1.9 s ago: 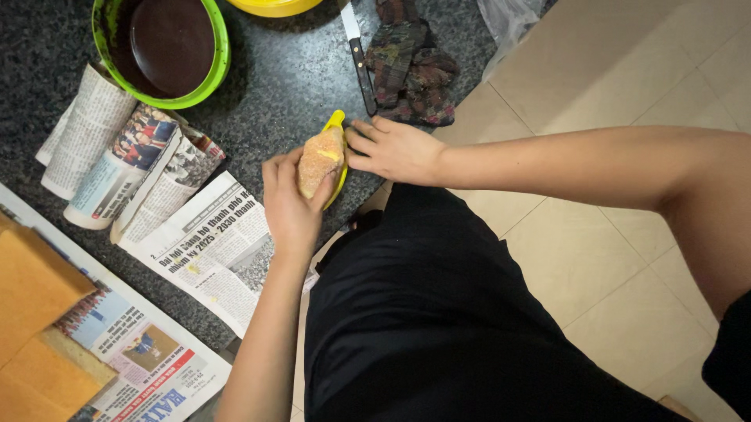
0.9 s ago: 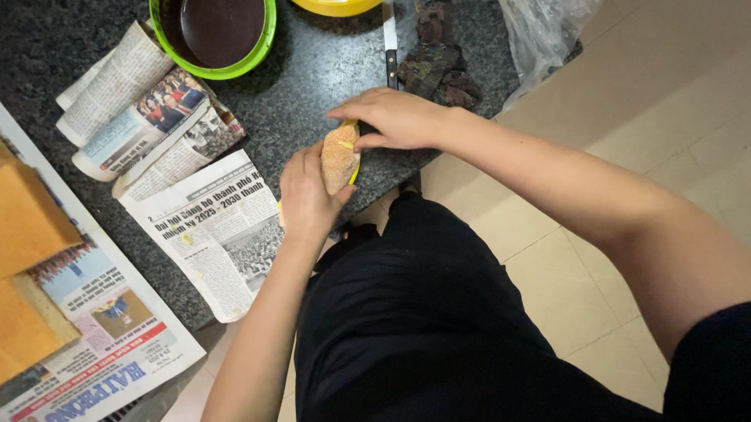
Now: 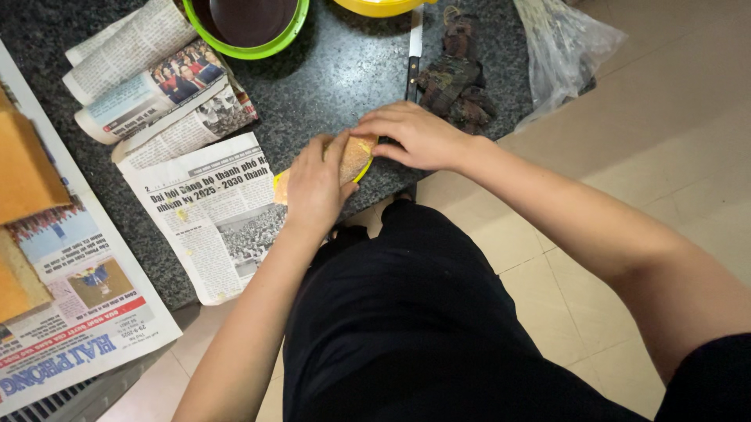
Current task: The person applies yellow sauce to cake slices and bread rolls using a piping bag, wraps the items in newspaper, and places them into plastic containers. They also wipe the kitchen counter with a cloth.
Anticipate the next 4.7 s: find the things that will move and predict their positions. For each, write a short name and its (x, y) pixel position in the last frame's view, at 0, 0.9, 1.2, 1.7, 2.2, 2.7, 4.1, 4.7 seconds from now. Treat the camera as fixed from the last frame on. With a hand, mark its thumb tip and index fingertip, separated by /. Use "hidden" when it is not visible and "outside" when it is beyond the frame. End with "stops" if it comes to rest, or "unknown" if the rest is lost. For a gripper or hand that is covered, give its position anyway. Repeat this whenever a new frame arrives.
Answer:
sponge cake roll: (344, 164) (339, 170) (325, 181) (310, 191) (313, 195) (309, 191) (313, 180) (301, 196)
yellow banana-shaped container: (343, 172) (341, 177) (328, 187) (327, 180) (332, 180) (328, 175) (327, 168) (320, 179)
left hand: (354, 190)/(345, 131) (346, 197)/(327, 153) (336, 215)/(289, 154) (280, 209)/(274, 180) (297, 187)/(306, 184) (300, 186)/(310, 184) (299, 183)/(310, 181) (294, 186)/(303, 184)
right hand: (373, 156)/(354, 131) (370, 166)/(359, 145) (368, 178)/(351, 145) (288, 236)/(259, 197) (293, 223)/(283, 209) (293, 226)/(277, 196) (299, 206)/(294, 195) (311, 217)/(288, 202)

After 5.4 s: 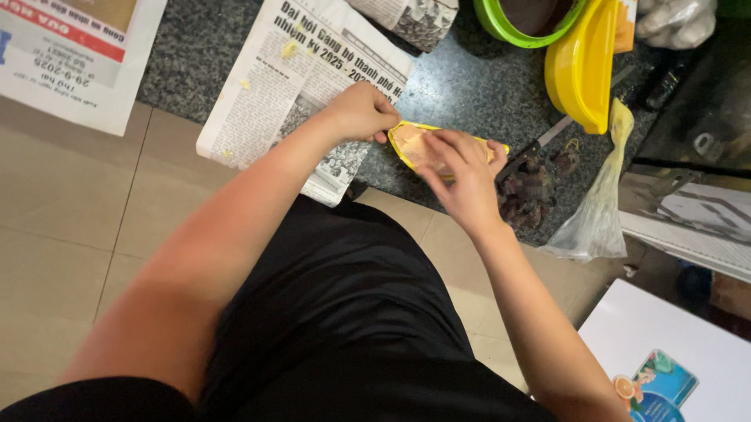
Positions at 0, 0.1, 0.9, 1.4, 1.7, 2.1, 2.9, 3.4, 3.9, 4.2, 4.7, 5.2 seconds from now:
sponge cake roll: (437, 148) (439, 149) (450, 159) (453, 164) (448, 157) (445, 154) (454, 144) (466, 138) stops
yellow banana-shaped container: (441, 151) (444, 153) (453, 164) (455, 168) (451, 162) (448, 158) (455, 145) (467, 140) stops
left hand: (396, 120)/(397, 124) (404, 121)/(403, 111) (402, 142)/(408, 127) (403, 138)/(404, 129) (392, 127)/(395, 112) (388, 128)/(386, 120) (383, 133)/(387, 130) (395, 130)/(396, 125) (358, 135)/(375, 120) (343, 139)/(368, 123) (258, 83)/(271, 63) (261, 97)/(268, 62)
right hand: (418, 172)/(429, 137) (417, 172)/(428, 137) (442, 183)/(466, 147) (443, 184)/(462, 153) (447, 180)/(466, 152) (448, 177)/(468, 143) (398, 203)/(421, 168) (384, 195)/(414, 157) (395, 194)/(417, 172) (366, 191)/(377, 162) (304, 135)/(334, 70) (312, 117)/(323, 63)

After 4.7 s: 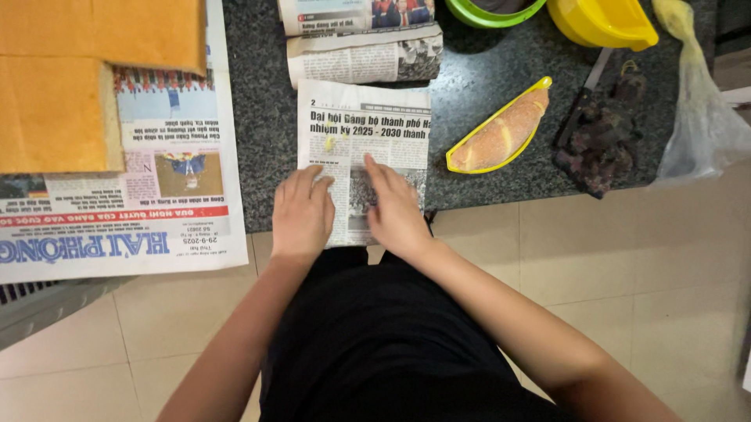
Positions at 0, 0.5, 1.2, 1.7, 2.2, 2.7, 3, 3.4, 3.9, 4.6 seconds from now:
sponge cake roll: (503, 134) (503, 134) (503, 134) (513, 134) (494, 149) stops
yellow banana-shaped container: (505, 135) (505, 135) (505, 135) (519, 136) (515, 150) stops
clear plastic lid: hidden hidden hidden hidden outside outside outside outside outside (584, 44)
dark patterned cloth: (602, 136) (602, 136) (602, 136) (610, 126) (641, 131) (645, 142) (694, 139) stops
left hand: (327, 195)/(328, 177) (333, 200)/(324, 174) (458, 185)/(451, 151) (505, 177)/(501, 112) (587, 146)/(590, 139) (583, 131)/(586, 127) (598, 150)/(607, 113) (458, 173)/(445, 150) (450, 137)/(440, 115) (546, 88)/(520, 49)
right hand: (376, 208)/(370, 154) (374, 190)/(359, 149) (605, 154)/(628, 135) (607, 135)/(609, 144) (592, 156)/(598, 150) (615, 128)/(622, 138) (689, 12)/(687, 13) outside outside (552, 126)/(534, 114)

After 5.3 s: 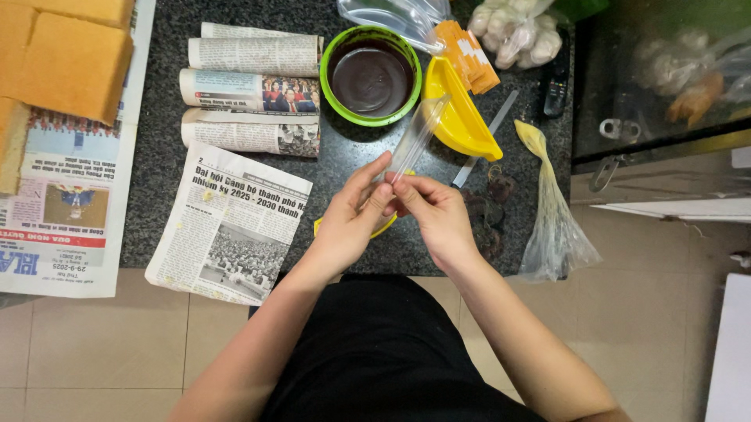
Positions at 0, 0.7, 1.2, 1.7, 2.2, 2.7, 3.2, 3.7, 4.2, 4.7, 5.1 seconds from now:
clear plastic lid: (410, 150) (427, 152) (522, 196) (542, 233) (528, 221) (505, 224) (472, 198) (433, 217) (398, 210) (377, 224) (384, 222)
clear plastic lid: hidden hidden hidden hidden hidden hidden outside (279, 9) (251, 24) stops
left hand: (390, 190)/(390, 155) (406, 195)/(402, 157) (484, 222)/(493, 185) (495, 244)/(505, 221) (477, 234)/(486, 214) (456, 241)/(465, 221) (272, 18)/(282, 19) (364, 137)/(370, 129) (349, 212)/(348, 211) (330, 223)/(328, 204) (330, 255)/(333, 227)
right hand: (399, 186)/(386, 179) (414, 185)/(399, 185) (492, 215)/(477, 204) (499, 247)/(488, 234) (487, 237)/(477, 230) (459, 237)/(462, 242) (477, 208)/(468, 207) (451, 217)/(443, 220) (463, 215)/(460, 202) (424, 206)/(415, 188) (425, 209)/(421, 191)

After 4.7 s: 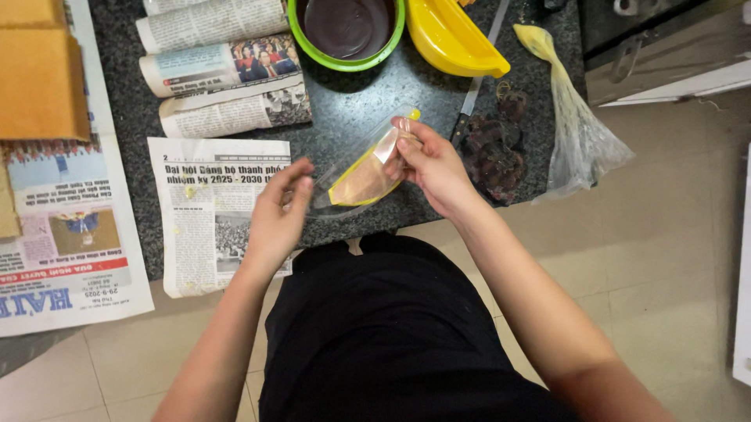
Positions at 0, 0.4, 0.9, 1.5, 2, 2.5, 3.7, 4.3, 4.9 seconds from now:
sponge cake roll: (370, 173) (370, 173) (370, 173) (380, 156) (391, 144) (393, 141) (391, 147) (377, 128) (350, 133)
yellow banana-shaped container: (371, 173) (371, 173) (371, 173) (380, 156) (393, 144) (396, 141) (397, 145) (385, 119) (374, 134)
clear plastic lid: (357, 171) (366, 168) (370, 165) (379, 153) (390, 143) (393, 139) (390, 145) (374, 129) (344, 128)
orange label sticker: hidden hidden hidden hidden hidden hidden hidden outside (404, 130)
left hand: (308, 180)/(304, 161) (320, 212)/(317, 182) (326, 201)/(321, 184) (337, 193)/(330, 167) (369, 192)/(368, 147) (397, 182)/(368, 129) (378, 130)/(392, 140) (344, 110)/(385, 119) (310, 112)/(384, 115)
right hand: (403, 142)/(392, 124) (407, 145)/(401, 126) (408, 138)/(406, 122) (416, 128)/(419, 113) (412, 123)/(409, 114) (416, 114)/(414, 105) (463, 39)/(449, 49) outside (414, 179)/(419, 166)

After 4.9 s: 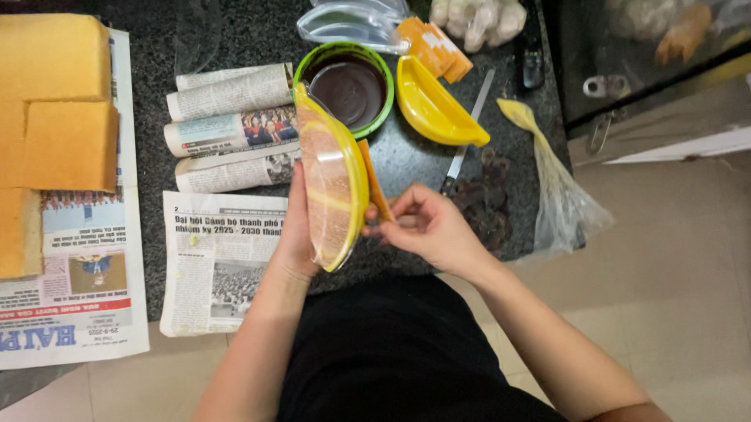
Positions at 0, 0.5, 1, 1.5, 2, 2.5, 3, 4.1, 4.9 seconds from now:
sponge cake roll: (326, 182) (303, 224) (298, 230) (329, 245) (346, 254) (346, 268) (353, 260) (349, 211) outside
yellow banana-shaped container: (341, 182) (320, 224) (314, 230) (330, 245) (349, 254) (348, 268) (355, 257) (350, 212) outside
clear plastic lid: (324, 179) (301, 221) (296, 227) (328, 242) (346, 251) (346, 265) (354, 254) (349, 208) outside
orange label sticker: (375, 182) (356, 244) (352, 248) (372, 254) (399, 220) (371, 211) (359, 234) (347, 213) outside
left hand: (294, 164)/(361, 169) (277, 205)/(338, 207) (275, 212)/(332, 215) (303, 225)/(352, 235) (328, 237)/(357, 246) (319, 242)/(357, 247) (302, 226)/(343, 218) (340, 241)/(325, 211) outside/(244, 20)
right hand: (384, 225)/(389, 214) (367, 261)/(351, 261) (368, 255)/(346, 264) (366, 255)/(371, 258) (404, 210)/(405, 207) (385, 206)/(388, 201) (370, 222)/(368, 206) (365, 198)/(355, 193) (378, 184)/(373, 178)

